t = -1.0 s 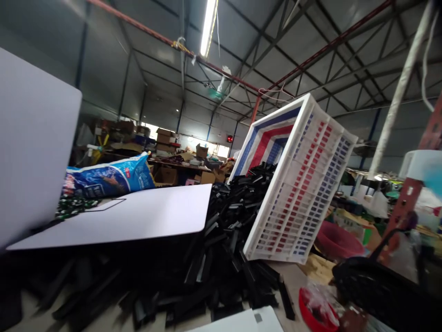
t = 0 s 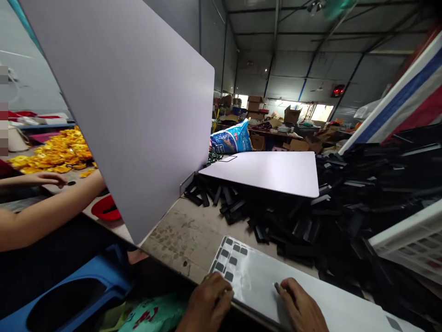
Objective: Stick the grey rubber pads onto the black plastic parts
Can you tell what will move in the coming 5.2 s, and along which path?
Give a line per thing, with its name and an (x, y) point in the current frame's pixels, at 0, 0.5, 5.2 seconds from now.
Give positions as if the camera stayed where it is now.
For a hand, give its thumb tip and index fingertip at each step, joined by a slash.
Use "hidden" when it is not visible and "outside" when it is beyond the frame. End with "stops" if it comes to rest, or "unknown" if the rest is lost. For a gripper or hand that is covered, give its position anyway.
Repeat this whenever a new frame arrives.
small metal blade tool: (278, 288) (252, 256) hidden
left hand: (231, 291)/(233, 299) (247, 289)/(250, 260) outside
right hand: (281, 286)/(280, 294) (257, 253)/(254, 257) unknown

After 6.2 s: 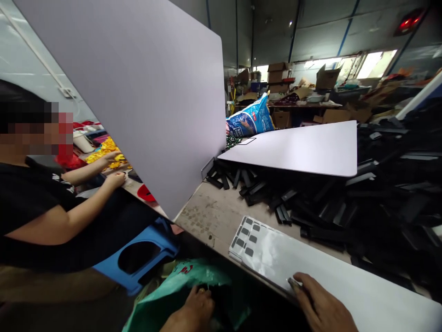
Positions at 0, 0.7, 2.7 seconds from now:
small metal blade tool: (293, 283) (260, 242) hidden
left hand: (216, 328)/(218, 316) (259, 259)/(257, 230) (256, 227)/(256, 220)
right hand: (297, 288)/(292, 280) (264, 242)/(262, 246) unknown

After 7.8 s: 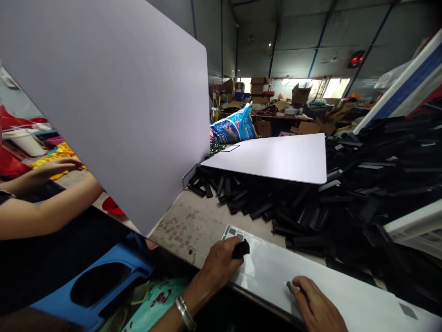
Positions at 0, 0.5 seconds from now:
black plastic parts: (240, 249) (244, 264)
small metal blade tool: (291, 287) (247, 240)
left hand: (236, 256)/(244, 249) (247, 279)/(246, 256)
right hand: (290, 278)/(285, 284) (250, 239)/(249, 241)

